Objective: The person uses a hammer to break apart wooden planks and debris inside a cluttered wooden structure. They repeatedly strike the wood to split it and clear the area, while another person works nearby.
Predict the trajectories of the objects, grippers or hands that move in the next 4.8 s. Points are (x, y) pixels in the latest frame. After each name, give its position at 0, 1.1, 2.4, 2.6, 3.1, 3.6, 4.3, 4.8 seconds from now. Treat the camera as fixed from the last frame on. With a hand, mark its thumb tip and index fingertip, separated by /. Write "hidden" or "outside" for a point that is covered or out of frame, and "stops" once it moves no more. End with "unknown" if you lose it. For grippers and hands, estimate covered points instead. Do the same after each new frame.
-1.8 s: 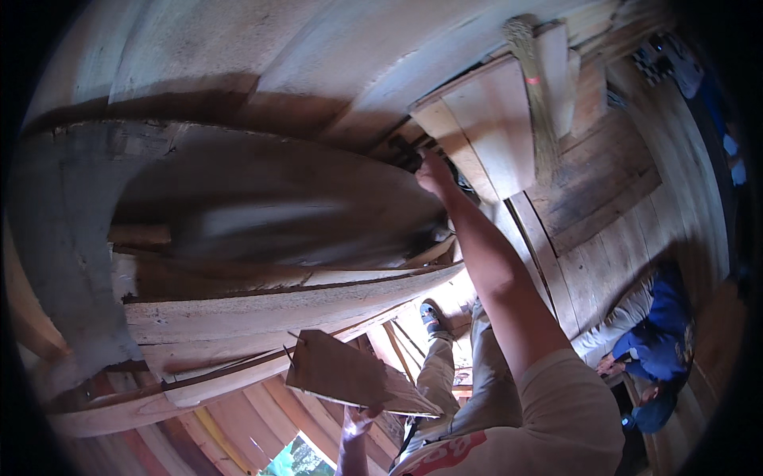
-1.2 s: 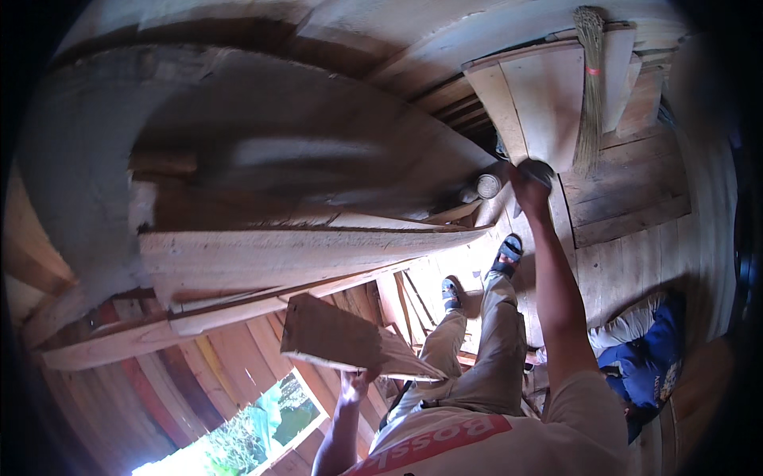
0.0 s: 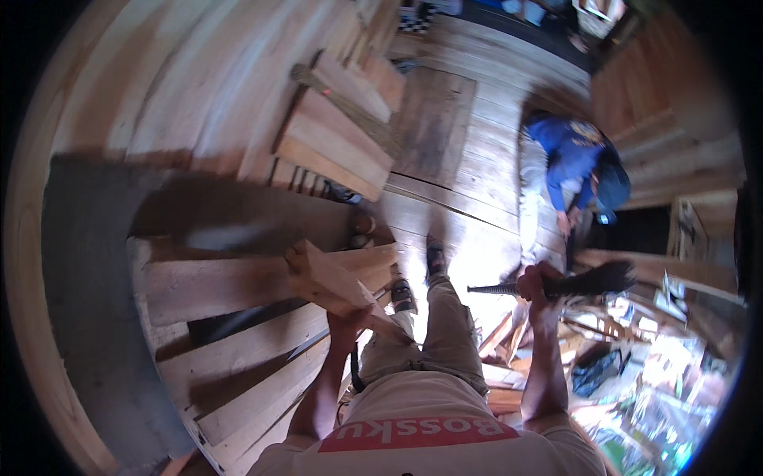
tapered wooden plank with nails: (343, 292) (441, 276) (588, 304) (604, 341) (598, 402) (586, 395) (590, 386) (591, 383)
ribbed steel crowbar: (560, 286) (469, 393) (484, 404) (477, 414) (498, 430) (517, 429) (552, 417) (555, 413)
left hand: (370, 308)/(355, 292) (456, 253)/(428, 227) (619, 292)/(615, 268) (623, 344)/(622, 323) (606, 412)/(605, 397) (593, 403)/(594, 394) (603, 392)/(605, 378) (603, 389)/(607, 375)
right hand: (522, 278)/(526, 285) (472, 416)/(469, 418) (469, 421)/(465, 425) (459, 429)/(455, 430) (478, 441)/(474, 440) (503, 437)/(495, 438) (546, 426)/(539, 427) (551, 422)/(543, 425)

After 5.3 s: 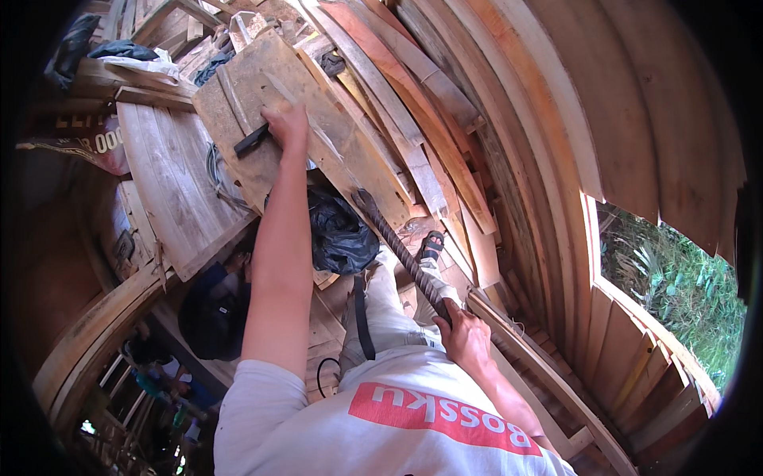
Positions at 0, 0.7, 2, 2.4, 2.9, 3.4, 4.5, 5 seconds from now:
tapered wooden plank with nails: (327, 158) (326, 161) (329, 164) (333, 164) (344, 157) (325, 167) (319, 169) (319, 169)
ribbed steel crowbar: (427, 286) (430, 287) (425, 281) (429, 290) (424, 283) (407, 290) (408, 295) (418, 305)
left hand: (304, 106)/(273, 110) (300, 119)/(266, 125) (302, 119)/(267, 125) (315, 121)/(267, 125) (324, 114)/(275, 111) (303, 137)/(268, 139) (316, 235)/(323, 230) (317, 240)/(314, 232)
right hand: (440, 321)/(450, 302) (447, 324)/(458, 310) (439, 308)/(457, 304) (436, 313)/(453, 309) (434, 311)/(452, 310) (423, 315)/(440, 312) (421, 316)/(440, 313) (434, 327)/(452, 322)

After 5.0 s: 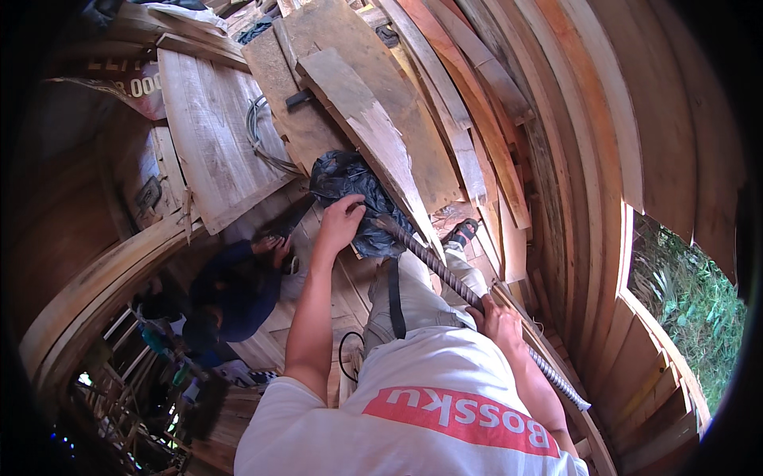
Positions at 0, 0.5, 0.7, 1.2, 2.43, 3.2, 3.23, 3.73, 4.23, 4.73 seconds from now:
tapered wooden plank with nails: (373, 133) (375, 132) (382, 130) (395, 110) (396, 103) (381, 121) (381, 121) (373, 133) (367, 130) (364, 132)
ribbed steel crowbar: (457, 286) (480, 300) (483, 298) (502, 295) (515, 280) (488, 283) (487, 280) (486, 287) (477, 287) (470, 288)
left hand: (361, 205)/(358, 196) (385, 138)/(349, 136) (398, 131)/(344, 129) (415, 134)/(381, 140) (430, 142)/(404, 143) (384, 148)/(361, 144) (375, 137)/(343, 131) (343, 85)/(299, 93) (340, 82)/(292, 91) (334, 83)/(290, 89)
right hand: (470, 310)/(487, 308) (492, 326)/(506, 322) (496, 328)/(510, 323) (514, 329)/(530, 324) (526, 311)/(543, 313) (494, 313)/(509, 312) (494, 313)/(508, 310) (491, 315)/(506, 317) (481, 317)/(494, 317) (479, 318)/(488, 316)

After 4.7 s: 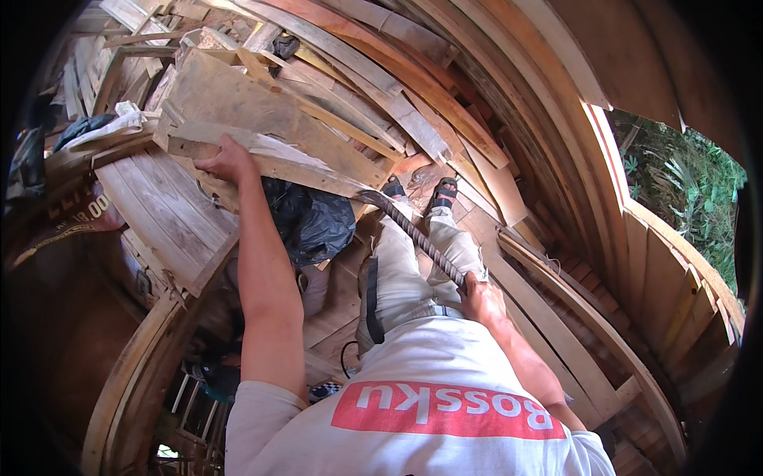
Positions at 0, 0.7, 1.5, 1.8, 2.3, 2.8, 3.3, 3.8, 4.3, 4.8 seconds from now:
tapered wooden plank with nails: (273, 161) (281, 162) (278, 152) (277, 151) (279, 160) (284, 173) (277, 171) (280, 172) stops
ribbed steel crowbar: (441, 262) (441, 253) (444, 263) (452, 266) (458, 265) (463, 270) (460, 267) (460, 265) (463, 259) (467, 266)
left hand: (224, 136)/(196, 159) (223, 139)/(197, 162) (234, 122)/(205, 146) (233, 125)/(203, 151) (229, 132)/(200, 155) (220, 143)/(195, 166) (221, 145)/(196, 167) (220, 147)/(195, 166) (221, 139)/(202, 154) (226, 139)/(205, 152)
right hand: (460, 291)/(472, 285) (466, 285)/(473, 277) (468, 301)/(479, 287) (484, 321)/(499, 309) (521, 328)/(522, 323) (529, 324)/(526, 319) (525, 320)/(527, 313) (519, 310)/(523, 304) (513, 281)/(515, 276) (523, 285)/(526, 280)

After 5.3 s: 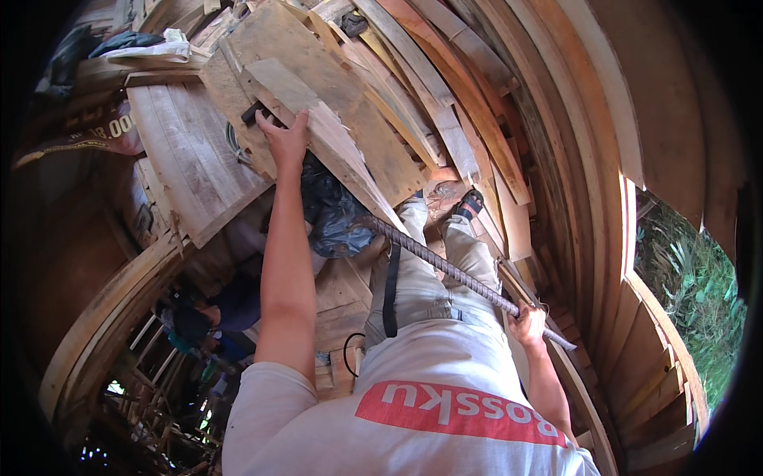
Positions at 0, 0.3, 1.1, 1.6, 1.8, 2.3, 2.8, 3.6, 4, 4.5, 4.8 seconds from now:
tapered wooden plank with nails: (331, 138) (324, 133) (324, 133) (324, 133) (324, 133) (333, 134) (368, 143) (388, 146) stops
ribbed steel crowbar: (461, 276) (458, 274) (469, 256) (484, 239) (487, 236) (476, 244) (489, 244) (496, 193) (491, 200) (486, 265) (464, 273)
left hand: (302, 111)/(260, 111) (313, 197)/(325, 183) (303, 185)/(309, 179) (325, 187)/(326, 180) (321, 163)/(316, 153) (362, 145)/(355, 146) (418, 182)/(386, 178) (433, 179)/(389, 165) (434, 178)/(390, 163) (430, 180)/(388, 164) (425, 184)/(389, 166)
right hand: (512, 315)/(517, 311) (512, 313)/(517, 311) (514, 312)/(521, 310) (507, 309)/(514, 312) (507, 309)/(514, 311) (506, 322)/(512, 321) (531, 329)/(545, 323) (609, 284)/(633, 323) (578, 303)/(598, 332) (501, 351)/(530, 347) (482, 364)/(508, 354)

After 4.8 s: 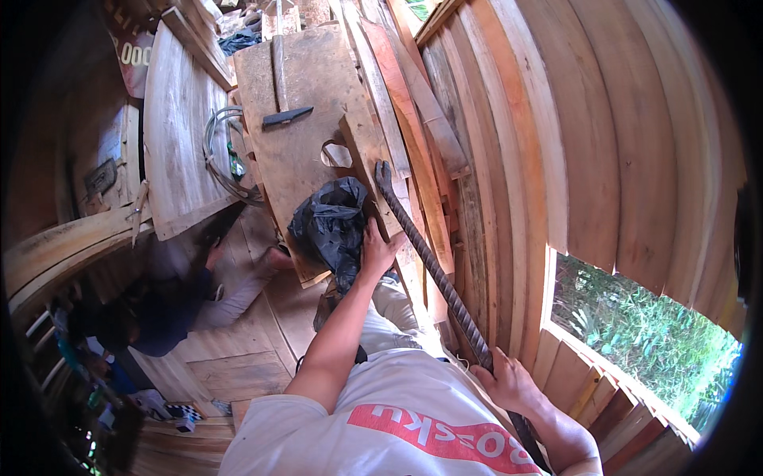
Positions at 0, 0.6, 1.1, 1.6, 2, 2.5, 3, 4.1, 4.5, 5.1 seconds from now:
tapered wooden plank with nails: (380, 196) (374, 206) (375, 190) (378, 202) (396, 197) (367, 201) (361, 194) (366, 202) stops
ribbed steel crowbar: (454, 302) (450, 313) (442, 310) (441, 314) (448, 312) (437, 311) (420, 299) (391, 303) (394, 307) (400, 303)
left hand: (405, 236)/(372, 215) (393, 210)/(394, 217) (407, 214)/(400, 221) (403, 222)/(401, 227) (389, 194)/(378, 212) (336, 107)/(301, 115) (334, 120)/(311, 117) (324, 124)/(308, 121) stops
right hand: (477, 370)/(492, 362) (470, 370)/(488, 357) (469, 379)/(482, 363) (467, 373)/(479, 358) (469, 365)/(476, 353) (463, 377)/(475, 364) (465, 386)/(475, 370) (455, 389)/(460, 376) (450, 377)/(451, 367) (441, 354)/(443, 344)

